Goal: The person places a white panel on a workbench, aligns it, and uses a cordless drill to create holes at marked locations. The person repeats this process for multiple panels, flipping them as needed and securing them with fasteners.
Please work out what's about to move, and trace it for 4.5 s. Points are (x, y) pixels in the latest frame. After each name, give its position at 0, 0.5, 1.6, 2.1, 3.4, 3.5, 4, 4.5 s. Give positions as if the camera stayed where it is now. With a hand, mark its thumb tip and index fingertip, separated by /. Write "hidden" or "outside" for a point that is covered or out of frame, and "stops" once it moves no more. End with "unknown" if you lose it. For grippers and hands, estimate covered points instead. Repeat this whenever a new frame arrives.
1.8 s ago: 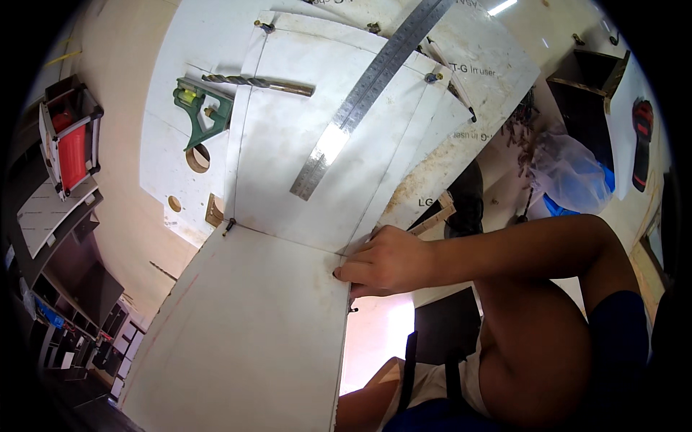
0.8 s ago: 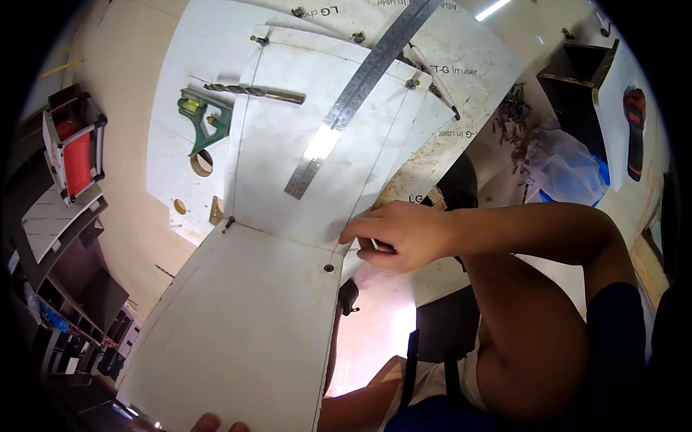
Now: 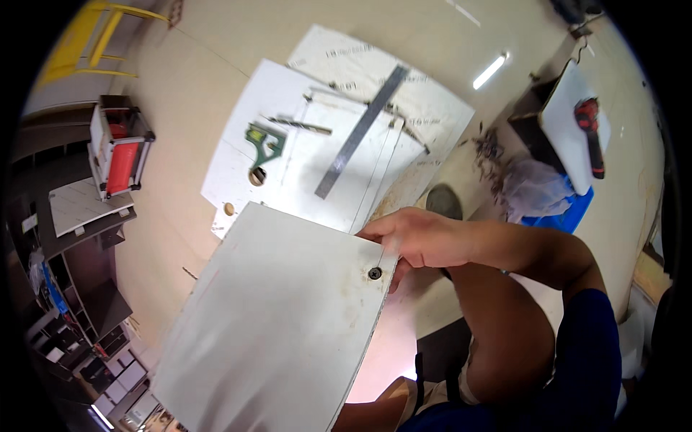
white panel with corner hole: (272, 319) outside outside outside outside outside outside outside
right hand: (381, 253)/(349, 251) outside (453, 422)/outside (431, 412)/(390, 428) outside outside outside (553, 383)/(558, 372)

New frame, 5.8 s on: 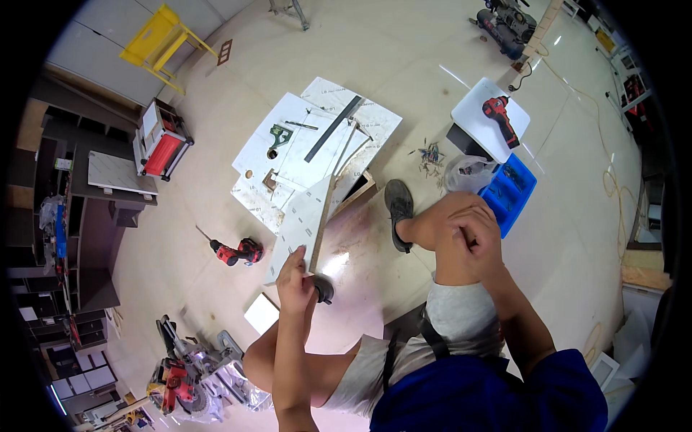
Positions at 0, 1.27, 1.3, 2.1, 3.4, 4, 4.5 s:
white panel with corner hole: (303, 229) (279, 324) (276, 326) (239, 298) (254, 336) (270, 272) (281, 241)
left hand: (298, 272)/(301, 270) outside/(230, 429) outside/(226, 429) (220, 376)/(221, 358) (233, 410)/(231, 382) (251, 316)/(266, 299) (267, 276)/(284, 260)
right hand: (456, 230)/(457, 225) (348, 243)/(352, 238) (348, 243)/(353, 238) (376, 240)/(375, 237) (336, 320)/(323, 303) (493, 213)/(495, 207) (463, 259)/(466, 239)

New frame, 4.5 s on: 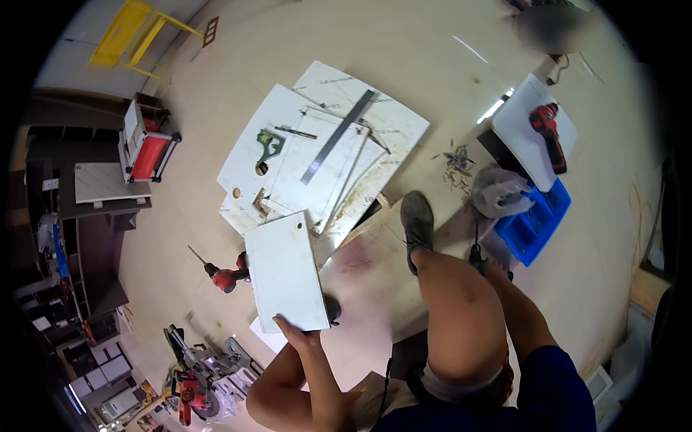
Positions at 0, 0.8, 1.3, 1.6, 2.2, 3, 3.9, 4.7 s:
white panel with corner hole: (285, 272) (290, 252) (298, 248) (294, 253) (274, 269) (327, 163) (275, 216) (279, 213)
red cordless drill with long bit: (227, 276) (227, 276) (227, 276) (227, 276) (227, 276) (237, 276) (223, 298) (255, 251)
left hand: (272, 314)/(290, 293) (269, 289)/(281, 285) (273, 282)/(275, 276) (269, 287)/(273, 280) (209, 305)/(232, 294) (240, 270)/(237, 270) (235, 323)/(227, 301) (262, 278)/(257, 262)
right hand: (484, 279)/(490, 256) (563, 144)/(568, 131) (443, 186)/(432, 179) (345, 205)/(334, 198) (288, 218)/(295, 218) (367, 129)/(374, 135) (278, 183)/(294, 185) (287, 184)/(306, 180)

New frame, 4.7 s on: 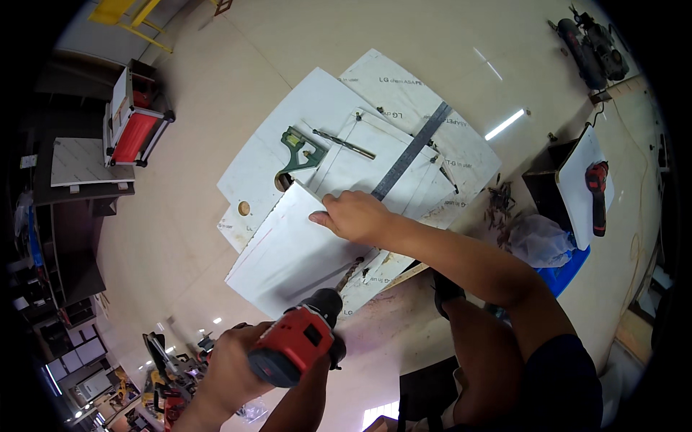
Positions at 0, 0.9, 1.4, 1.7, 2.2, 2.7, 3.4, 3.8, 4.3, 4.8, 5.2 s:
white panel with corner hole: (297, 254) (328, 341) (364, 300) (361, 285) (362, 242) (360, 269) (358, 266) (354, 268) (352, 267) stops
red cordless drill with long bit: (290, 346) outside outside (335, 423) (324, 390) (331, 392) (324, 382) (311, 353) (310, 353) (309, 347) (306, 343)
left hand: (292, 365)/(282, 341) outside outside outside/(331, 425) (333, 405)/(322, 392) (332, 409)/(327, 397) (311, 394)/(312, 381) (293, 374)/(290, 365) (293, 374)/(292, 366) (288, 369)/(288, 359) (291, 366)/(291, 355)
right hand: (313, 217)/(334, 211) (382, 300)/(389, 296) (421, 316)/(409, 311) (418, 306)/(407, 299) (404, 280)/(395, 274) (340, 266)/(320, 248) (340, 275)/(317, 254) (338, 277)/(313, 260) unknown

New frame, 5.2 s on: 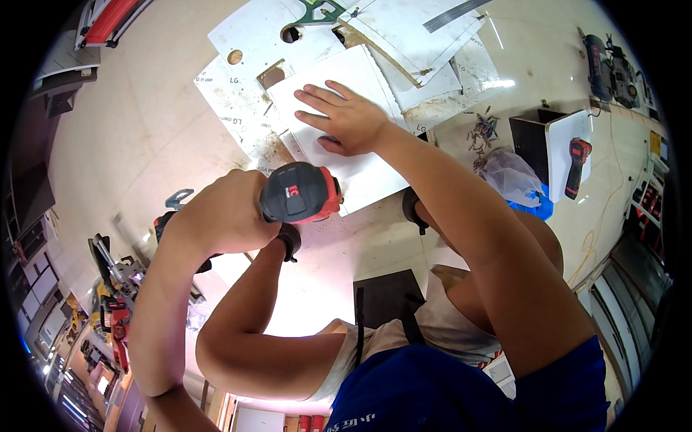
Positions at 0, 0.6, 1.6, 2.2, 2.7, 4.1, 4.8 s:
red cordless drill with long bit: (294, 195) (338, 183) (348, 199) (339, 204) (326, 224) (298, 278) (160, 311)
left hand: (271, 227)/(270, 214) (297, 215)/(291, 200) (301, 226)/(299, 212) (305, 235)/(300, 219) (297, 249)/(300, 235) (288, 287)/(278, 271) (247, 295)/(234, 288)

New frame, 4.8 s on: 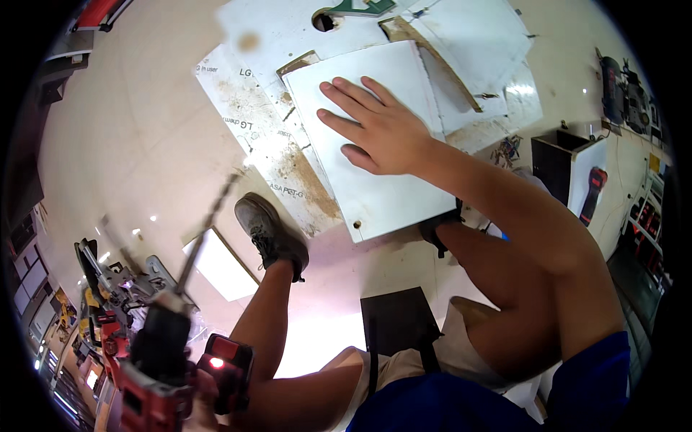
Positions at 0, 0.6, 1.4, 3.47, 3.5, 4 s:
red cordless drill with long bit: (168, 378) (257, 339) (330, 355) (355, 328) (352, 328) (320, 347)
left hand: (273, 354)/(254, 343) (271, 339)/(258, 321) (308, 366)/(302, 332) (338, 333)/(319, 313) (335, 333)/(317, 313) (313, 345)/(297, 332)
right hand: (348, 146)/(323, 114) (353, 156)/(333, 121) (342, 152)/(324, 121) (331, 148)/(313, 114) stops

